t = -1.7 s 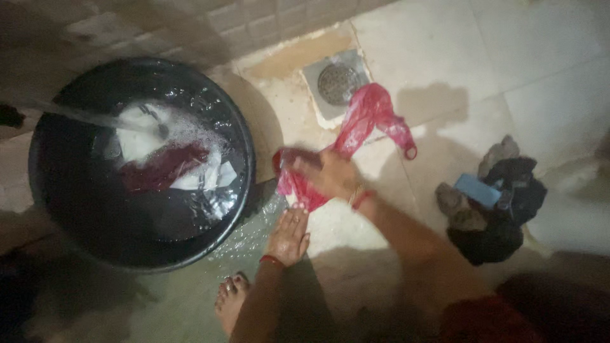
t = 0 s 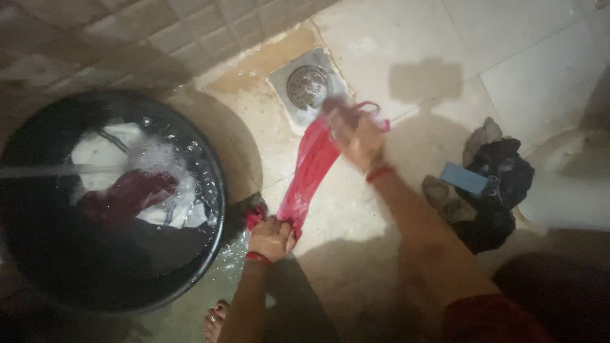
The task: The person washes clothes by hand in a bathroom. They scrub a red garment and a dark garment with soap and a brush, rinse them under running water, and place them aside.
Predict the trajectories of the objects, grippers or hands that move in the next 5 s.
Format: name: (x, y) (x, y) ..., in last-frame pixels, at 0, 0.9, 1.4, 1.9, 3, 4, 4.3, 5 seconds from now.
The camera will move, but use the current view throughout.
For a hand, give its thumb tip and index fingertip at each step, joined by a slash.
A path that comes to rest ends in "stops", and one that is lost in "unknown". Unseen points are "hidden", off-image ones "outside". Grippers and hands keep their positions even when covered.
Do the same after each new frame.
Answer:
red garment: (310, 167) (308, 165) (310, 163) (312, 160) (281, 160) stops
dark brown scrub brush: (340, 116) (350, 122) (368, 106) (420, 133) (417, 146) (381, 162) stops
maroon and white clothes bundle: (133, 186) (133, 186) (133, 186) (133, 186) (110, 191) outside outside (54, 279)
left hand: (291, 232)/(285, 229) (288, 232)/(283, 227) (286, 230)/(280, 226) (290, 185)/(288, 183) (163, 187)/(115, 172) outside outside (94, 237)/(101, 216)
right hand: (328, 143)/(340, 120) (335, 151)/(338, 129) (342, 134)/(340, 108) (399, 145)/(427, 121) (399, 153)/(426, 129) (113, 231)/(76, 169) (86, 152)/(53, 142) (171, 206)/(161, 189)

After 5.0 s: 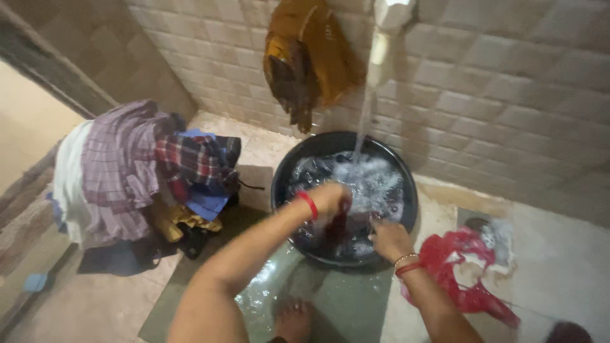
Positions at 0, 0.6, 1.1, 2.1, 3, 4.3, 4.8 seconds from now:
maroon and white clothes bundle: (338, 219) (351, 195) (348, 215) (358, 217) (341, 214) (122, 111) hidden
left hand: (331, 214)/(344, 208) (344, 203)/(349, 193) (345, 207)/(355, 201) (362, 222)/(364, 215) (323, 245)/(318, 239) (132, 122)/(88, 92) (150, 122)/(130, 105)
right hand: (366, 235)/(367, 222) (374, 233)/(373, 226) (374, 235)/(375, 235) (351, 237)/(362, 204) (363, 229)/(358, 224) (360, 252)/(362, 237) (368, 257)/(369, 244)

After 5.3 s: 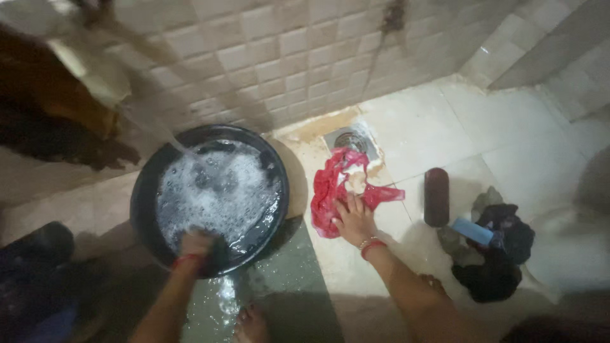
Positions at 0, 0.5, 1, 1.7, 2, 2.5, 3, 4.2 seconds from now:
red garment: (341, 191) (341, 191) (334, 203) (336, 209) (338, 201) (339, 206) stops
dark brown scrub brush: (437, 196) (434, 192) (354, 187) (349, 157) (310, 219) (323, 212) (343, 205) (375, 174)
left hand: (214, 231)/(209, 231) (302, 242)/(305, 226) (303, 236)/(314, 225) (316, 276)/(315, 256) (316, 276)/(313, 254) (314, 278)/(313, 255) (315, 276)/(314, 253) (316, 274)/(315, 249)
right hand: (334, 221)/(334, 202) (403, 204)/(418, 189) (355, 211)/(362, 186) (339, 182)/(344, 163) (314, 215)/(324, 211) (326, 210)/(330, 193) (346, 221)/(358, 217) (357, 198)/(368, 175)

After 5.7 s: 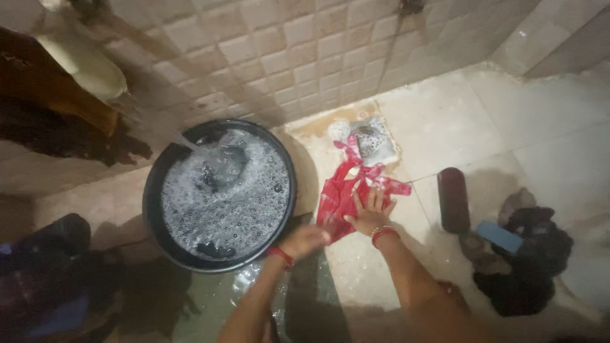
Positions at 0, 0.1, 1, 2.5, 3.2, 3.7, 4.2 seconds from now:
red garment: (348, 195) (348, 195) (348, 195) (339, 202) (348, 220) (348, 192) (341, 205)
left hand: (323, 237)/(323, 231) (272, 211)/(276, 212) (223, 201)/(252, 199) (346, 233)/(338, 216) (353, 235)/(353, 234) (330, 213)/(322, 207) (196, 212)/(205, 212)
right hand: (346, 217)/(357, 191) (344, 218)/(355, 190) (344, 216)/(353, 193) (353, 234)/(343, 213) (347, 248)/(346, 230) (373, 209)/(362, 198) (348, 216)/(347, 195)

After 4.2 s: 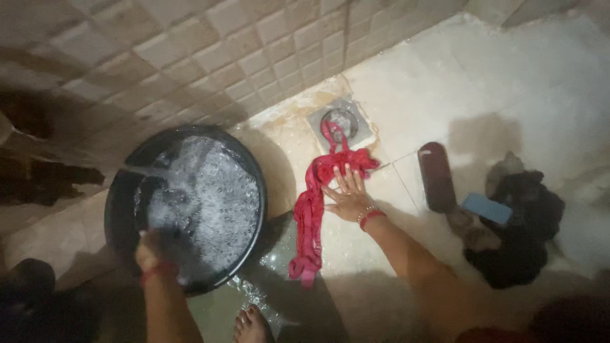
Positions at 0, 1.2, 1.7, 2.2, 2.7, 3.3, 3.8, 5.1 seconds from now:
red garment: (316, 195) (322, 182) (328, 192) (337, 220) (320, 229) (189, 192) (210, 199) (162, 172)
left hand: (166, 223)/(176, 221) (331, 218)/(319, 197) (334, 203)/(328, 179) (337, 240)/(336, 220) (319, 237)/(318, 240) (173, 219)/(171, 215) (209, 236)/(199, 227) (150, 156)/(150, 152)
right hand: (327, 204)/(323, 181) (346, 196)/(344, 177) (331, 197)/(327, 177) (337, 213)/(332, 202) (312, 211)/(316, 210) (235, 180)/(230, 177) (236, 193)/(229, 192) (136, 150)/(141, 139)

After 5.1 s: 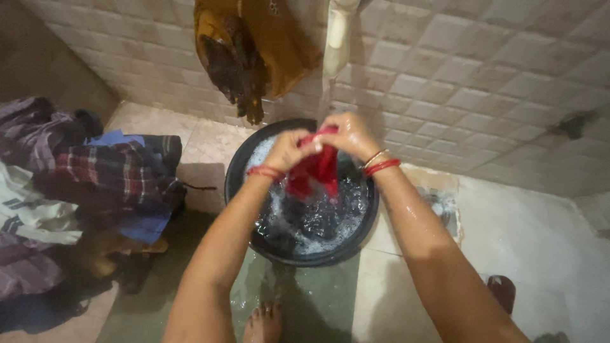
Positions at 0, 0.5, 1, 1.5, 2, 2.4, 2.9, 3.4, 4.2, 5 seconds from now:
red garment: (315, 167) (300, 147) (298, 139) (319, 146) (306, 210) (320, 156) (329, 153) (309, 128) (321, 146) (325, 141)
left hand: (317, 151)/(316, 148) (294, 119)/(296, 113) (306, 130)/(292, 105) (316, 154)/(317, 135) (306, 200)/(299, 189) (332, 169)/(326, 146) (320, 135)/(322, 125) (324, 124)/(310, 124) (318, 154)/(294, 120) (324, 130)/(322, 113)
right hand: (317, 142)/(323, 137) (330, 135)/(330, 138) (325, 126)/(330, 116) (328, 145)/(327, 132) (312, 187)/(308, 183) (334, 112)/(347, 116) (349, 134)/(338, 135) (319, 118)/(313, 122) (324, 115)/(320, 107) (323, 133)/(322, 111)

